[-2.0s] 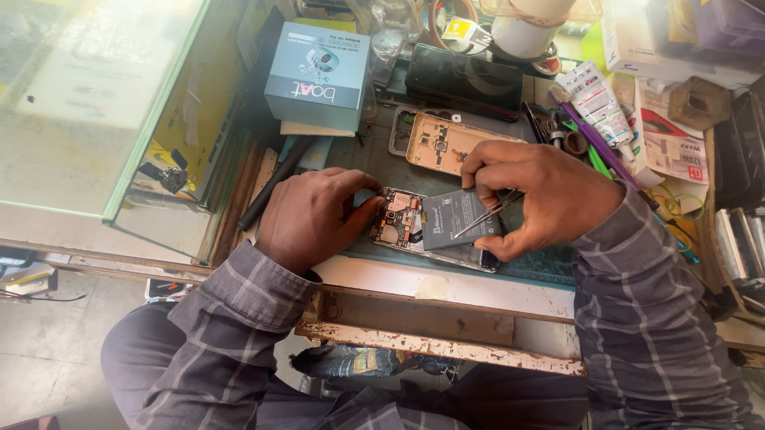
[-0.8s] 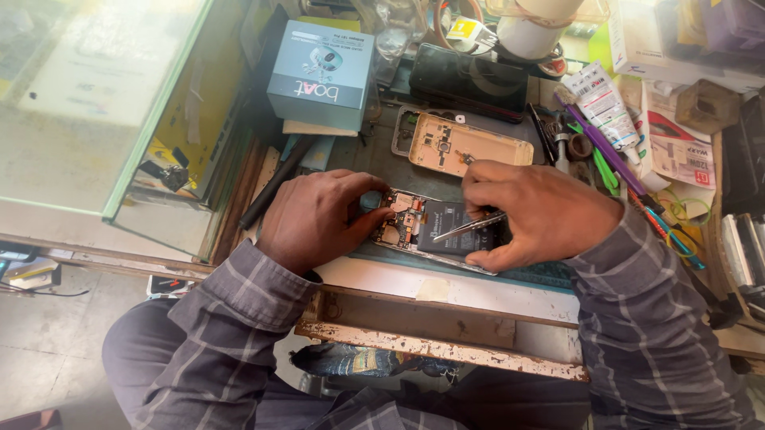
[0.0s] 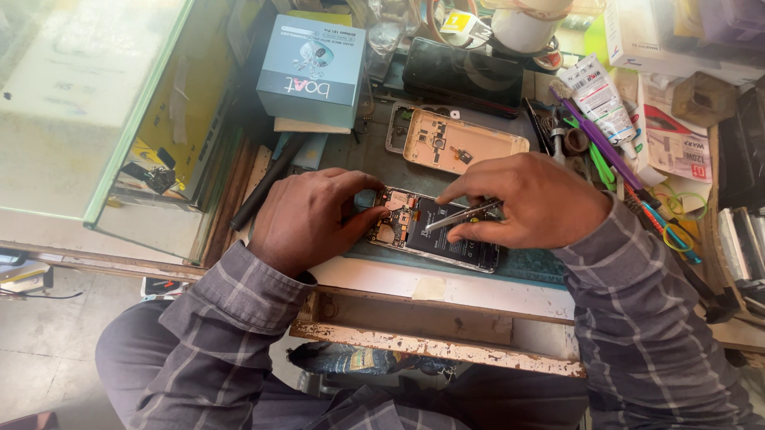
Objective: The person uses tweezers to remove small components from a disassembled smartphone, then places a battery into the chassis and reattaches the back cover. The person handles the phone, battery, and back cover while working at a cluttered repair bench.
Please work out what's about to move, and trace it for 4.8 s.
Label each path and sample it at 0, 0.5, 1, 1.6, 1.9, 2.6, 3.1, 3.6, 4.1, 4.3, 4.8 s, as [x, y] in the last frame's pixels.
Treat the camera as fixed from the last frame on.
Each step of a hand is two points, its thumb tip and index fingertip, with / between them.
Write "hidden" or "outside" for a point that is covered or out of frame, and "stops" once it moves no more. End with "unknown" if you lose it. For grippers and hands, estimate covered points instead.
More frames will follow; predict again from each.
metal tweezers: [463, 215] [454, 228] [498, 159] [482, 146] [485, 139] [455, 194] [454, 189] [444, 197] [464, 191] [504, 153] [499, 180]
small fingerprint sensor with flex cable: [461, 155] [461, 155] [461, 155] [470, 155] [473, 149] [422, 208] [423, 210] [423, 219] [435, 227] stops
left hand: [384, 214]/[378, 189] [386, 229]/[403, 202] [388, 225]/[396, 201] [381, 199]/[380, 190] [386, 191]/[383, 185] [411, 204]/[408, 196] [413, 210]/[408, 205] [416, 220]/[409, 215] [442, 303]/[427, 255] [467, 340]/[437, 243] [466, 330]/[438, 229]
right hand: [453, 243]/[446, 205] [445, 250]/[429, 221] [491, 167]/[476, 150] [476, 166]/[487, 147] [482, 151]/[487, 141] [447, 207]/[440, 192] [443, 206]/[430, 196] [444, 217]/[434, 205] [447, 207]/[443, 200] [496, 139]/[470, 180] [463, 216]/[458, 200]

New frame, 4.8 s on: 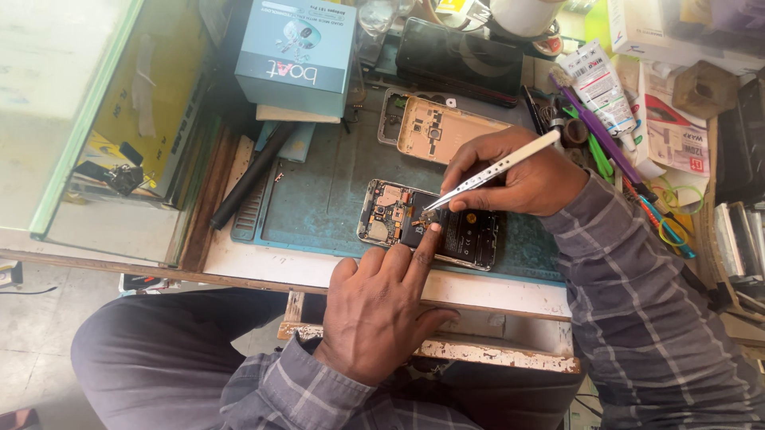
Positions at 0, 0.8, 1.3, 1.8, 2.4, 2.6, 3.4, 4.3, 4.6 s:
left hand: [457, 326]/[430, 222] [454, 324]/[430, 223] [452, 324]/[428, 223] [454, 326]/[417, 214] stops

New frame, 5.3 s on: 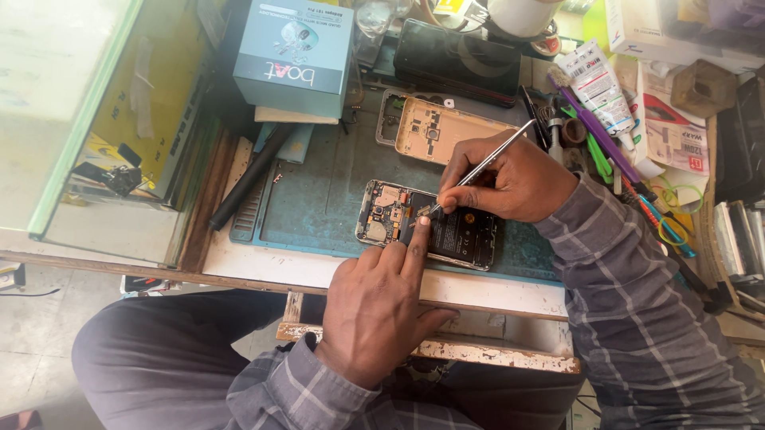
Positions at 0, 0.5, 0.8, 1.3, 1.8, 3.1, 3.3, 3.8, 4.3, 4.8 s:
metal tweezers: [484, 165] [483, 167] [485, 169] [478, 178] [476, 176] [464, 191] [465, 189] [465, 188] [461, 202] [468, 208]
left hand: [453, 322]/[419, 214] [453, 324]/[427, 221] [451, 324]/[425, 221] [452, 326]/[425, 222] [450, 326]/[424, 221] [451, 324]/[432, 226] [453, 324]/[433, 227] [450, 323]/[433, 235] stops
right hand: [447, 202]/[450, 196] [443, 205]/[449, 197] [442, 207]/[447, 198] [438, 214]/[437, 206] [436, 213]/[436, 207] [438, 221]/[433, 202] [438, 218]/[435, 203] [438, 223]/[438, 203] [436, 225]/[435, 206] [439, 228]/[430, 210]

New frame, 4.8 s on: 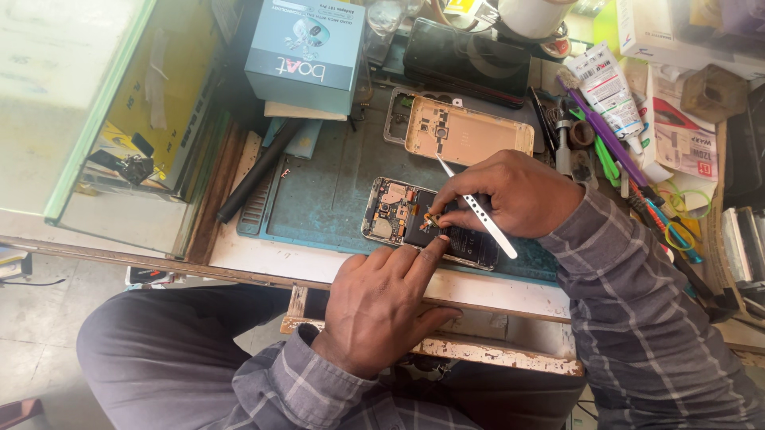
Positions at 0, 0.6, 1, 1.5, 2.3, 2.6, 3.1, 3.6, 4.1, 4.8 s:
metal tweezers: [476, 208] [468, 204] [468, 204] [472, 185] [461, 191] [459, 191] [536, 100] [522, 113] [515, 118] [465, 180]
gold phone back cover: [469, 134] [469, 134] [469, 134] [469, 134] [469, 134] [469, 134] [469, 134] [468, 132] [467, 131] [413, 211]
left hand: [455, 321]/[441, 235] [455, 321]/[440, 235] [455, 322]/[441, 236] [457, 322]/[439, 236] [458, 321]/[445, 244] [396, 254]/[368, 215] [371, 223]/[333, 228] [373, 232]/[343, 215] [371, 231]/[344, 212] [383, 254]/[338, 165]
right hand: [447, 227]/[438, 209] [446, 228]/[443, 208] [447, 227]/[440, 208] [442, 194]/[432, 183] [435, 213]/[429, 194] [435, 211]/[432, 192] [495, 86]/[489, 77] [489, 183]/[500, 109] [487, 177]/[484, 101] [448, 257]/[418, 173]

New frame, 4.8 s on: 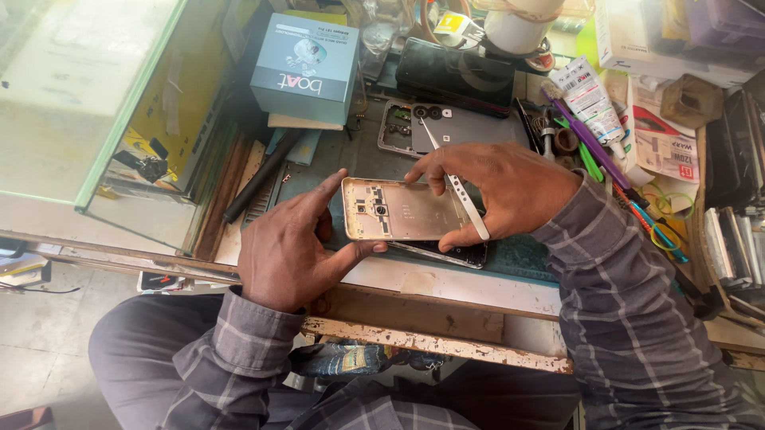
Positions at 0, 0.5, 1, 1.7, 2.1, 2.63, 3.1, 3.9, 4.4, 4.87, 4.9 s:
metal tweezers: [455, 182] [455, 182] [460, 174] [467, 187] [468, 183] [469, 186] [471, 174] [464, 177] [463, 169] [484, 157] [479, 162]
left hand: [383, 252]/[341, 172] [384, 253]/[345, 185] [374, 251]/[346, 174] [370, 248]/[348, 223] [368, 248]/[345, 225] [367, 245]/[341, 234] [367, 241]/[350, 217] [366, 243]/[347, 183] [367, 241]/[349, 190] [379, 249]/[352, 173] [380, 249]/[352, 171]
right hand: [443, 253]/[413, 177] [448, 258]/[417, 180] [432, 210]/[439, 180] [443, 222]/[455, 201] [442, 218]/[454, 195] [445, 222]/[454, 203] [444, 207]/[448, 189] [440, 201]/[457, 185] [441, 177]/[434, 168] [450, 153]/[438, 144] [448, 157]/[438, 147]

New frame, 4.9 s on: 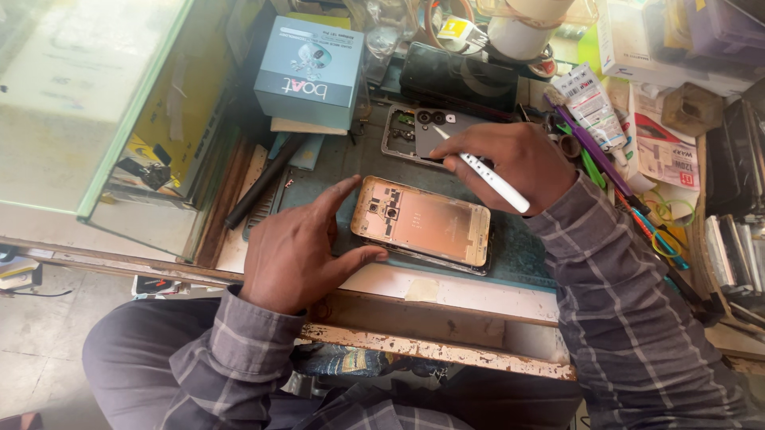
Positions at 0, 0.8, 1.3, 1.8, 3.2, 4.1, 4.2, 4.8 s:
metal tweezers: [482, 170] [470, 193] [501, 165] [467, 206] [466, 221] [458, 228] [458, 228] [461, 222]
right hand: [451, 165]/[441, 155] [454, 211]/[454, 195] [453, 178]/[427, 161] [437, 229]/[417, 215] [434, 247]/[420, 237] [427, 251]/[410, 241] [426, 251]/[409, 241] [429, 246]/[413, 233]

